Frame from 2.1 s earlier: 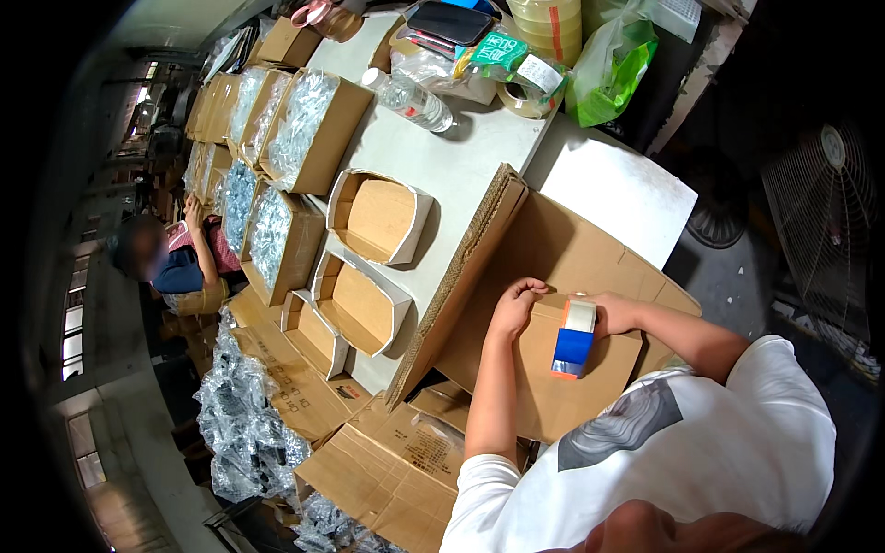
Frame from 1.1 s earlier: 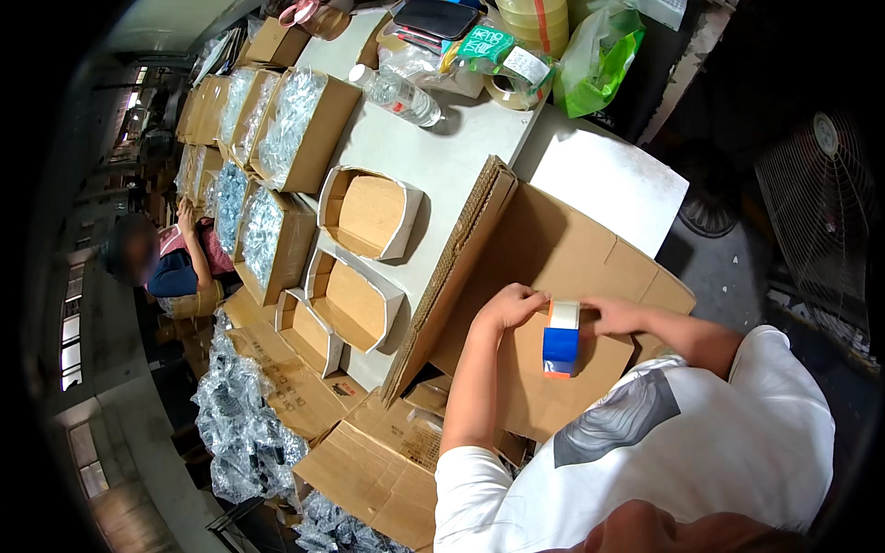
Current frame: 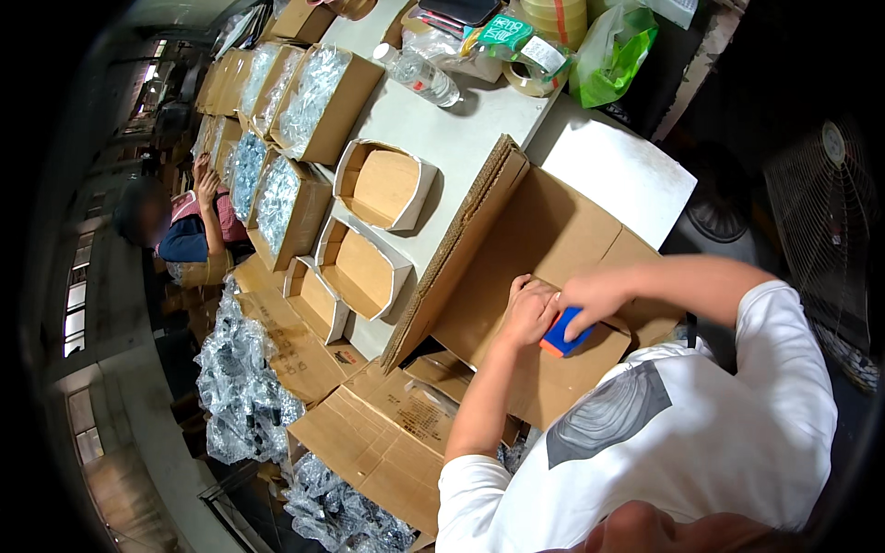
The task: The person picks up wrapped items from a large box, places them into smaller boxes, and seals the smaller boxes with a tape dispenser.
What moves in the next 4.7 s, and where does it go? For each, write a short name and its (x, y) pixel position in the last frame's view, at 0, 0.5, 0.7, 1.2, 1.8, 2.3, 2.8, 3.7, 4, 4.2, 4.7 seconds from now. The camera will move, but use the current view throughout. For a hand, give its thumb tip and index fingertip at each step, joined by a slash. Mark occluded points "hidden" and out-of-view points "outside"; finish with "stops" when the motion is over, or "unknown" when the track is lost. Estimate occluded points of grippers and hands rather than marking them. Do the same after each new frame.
orange and blue tape dispenser: (567, 329) (600, 241) (583, 276) (615, 232) (624, 237) stops
small folded cardboard box: (556, 359) (559, 355) (552, 356) (545, 355) (547, 357) (686, 421) (718, 539) (650, 539) outside outside hidden
left hand: (559, 296)/(559, 301) (566, 296)/(566, 294) (601, 317)/(579, 302) (611, 312)/(579, 279) (481, 393)/(506, 366) (653, 412)/(656, 396) (717, 521)/(726, 506) (689, 459)/(692, 444) (694, 474)/(699, 460) (700, 467)/(703, 453) (594, 438)/(588, 427)
right hand: (570, 339)/(570, 318) (604, 243)/(612, 218) (582, 284)/(594, 260) (627, 265)/(625, 250) (572, 310)/(562, 290) (732, 431)/(715, 412) (693, 550)/(691, 539) outside/(633, 547) outside outside unknown

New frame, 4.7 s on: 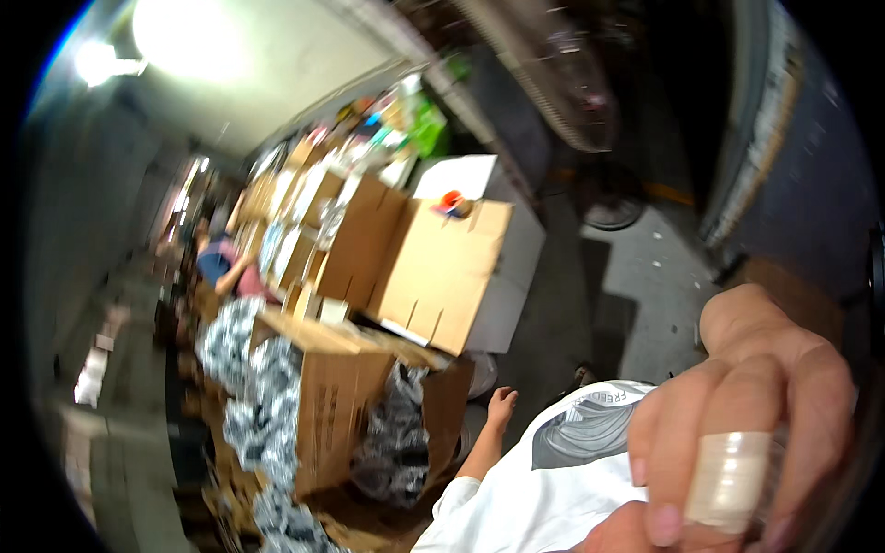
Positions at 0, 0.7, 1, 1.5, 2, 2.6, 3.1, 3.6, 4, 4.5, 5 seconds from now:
orange and blue tape dispenser: (451, 205) (441, 205) (464, 209) (462, 172) stops
slotted cardboard box blank: (429, 270) (369, 252) (379, 247) (332, 226) (402, 265) (385, 266) (386, 268) (381, 266) (345, 264) (315, 228) (395, 261)
left hand: (515, 391)/(510, 387) (491, 319)/(474, 298) (487, 322)/(474, 295) (407, 290)/(407, 292) (487, 313)/(484, 316) (476, 313)/(472, 312) (472, 315)/(467, 314) (460, 312)/(458, 310) (440, 301)/(427, 291) (365, 295)/(366, 295) (416, 311)/(395, 318)
right hand: (791, 507)/(751, 547) (428, 220)/(419, 214) (466, 215)/(465, 215) (465, 182)/(463, 180) (523, 218)/(525, 210) (485, 222)/(479, 211) (487, 271)/(462, 262) (466, 269)/(452, 266) (367, 208)/(359, 199) (303, 131)/(272, 138) (356, 240)/(356, 241)

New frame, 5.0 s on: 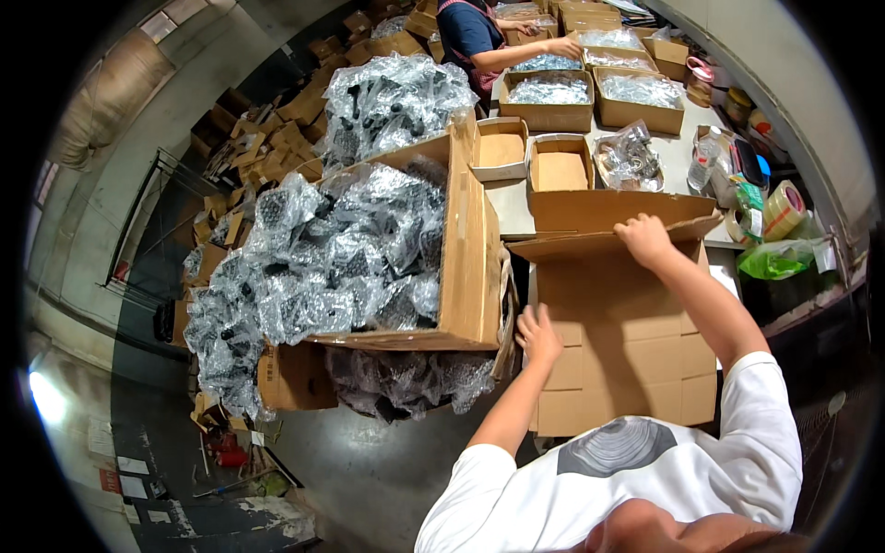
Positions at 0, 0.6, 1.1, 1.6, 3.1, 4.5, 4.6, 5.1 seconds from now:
slotted cardboard box blank: (619, 318) (599, 313) stops
bubble-wrapped dark part: hidden hidden (396, 233) (373, 193) (592, 292) (600, 312) (600, 324) (606, 315)
bubble-wrapped dark part: hidden hidden hidden hidden (396, 204) (590, 270) (593, 278) (598, 276)
left hand: (560, 334)/(543, 308) (394, 251)/(381, 233) (428, 253)/(419, 242) (412, 235)/(386, 236) (395, 211)/(378, 202) (574, 304)/(560, 281) (577, 303)/(567, 284) (583, 298)/(574, 282)
right hand: (629, 232)/(628, 232) (633, 214)/(628, 215) (634, 211)/(629, 198) (517, 183)/(484, 184) (603, 334)/(603, 317) (608, 265)/(614, 247) (635, 206)/(641, 198) (636, 192)/(634, 192)

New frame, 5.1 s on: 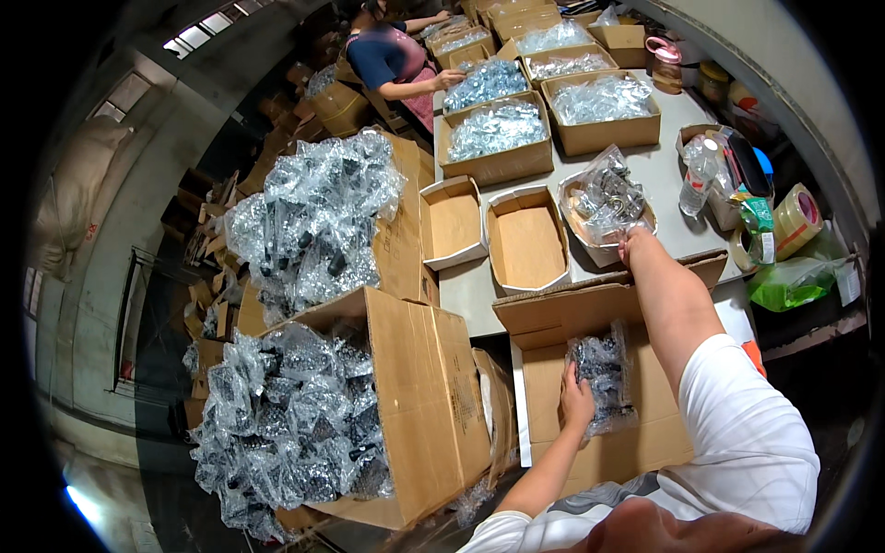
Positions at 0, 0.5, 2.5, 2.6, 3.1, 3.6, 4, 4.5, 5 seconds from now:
slotted cardboard box blank: (602, 380) (602, 380) (602, 380) (602, 380) (602, 380) (602, 380) (616, 382) (619, 383) (624, 371)
white-sided cardboard tray: (607, 218) (602, 201) (702, 337) (726, 313) (607, 207) stops
clear bag of metal hardware: (607, 198) (600, 179) (644, 365) (648, 366) (651, 363) (655, 376) (663, 387) stops
left hand: (583, 379)/(570, 362) (580, 377)/(568, 361) (642, 426)/(650, 399) (638, 423)/(645, 397) (655, 439)/(658, 432) (654, 371)/(651, 344) (617, 503)/(632, 490) (615, 406)/(611, 394) (622, 402)/(619, 372)
right hand: (627, 232)/(625, 234) (626, 213)/(615, 206) (690, 397)/(732, 380) (712, 389)/(745, 362) (639, 269)/(647, 234) (646, 361)/(644, 336) (643, 318)/(641, 280) (645, 390)/(652, 375) (731, 376)/(735, 369)

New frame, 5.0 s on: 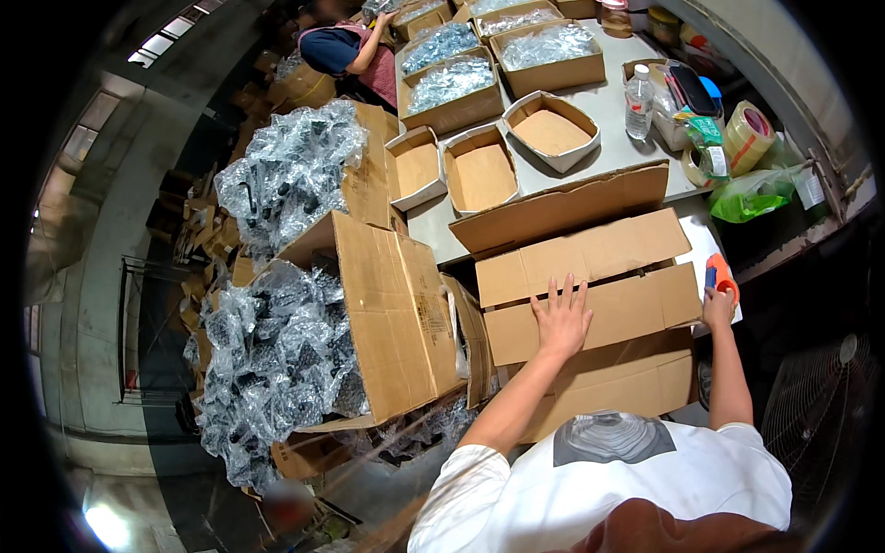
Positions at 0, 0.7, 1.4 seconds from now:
orange and blue tape dispenser: (719, 281) (584, 286) (606, 326)
left hand: (588, 312)/(582, 283) (562, 256)/(581, 263) (571, 225)/(569, 227)
right hand: (705, 295)/(709, 288) (610, 319)/(611, 288) (604, 363)/(621, 337)

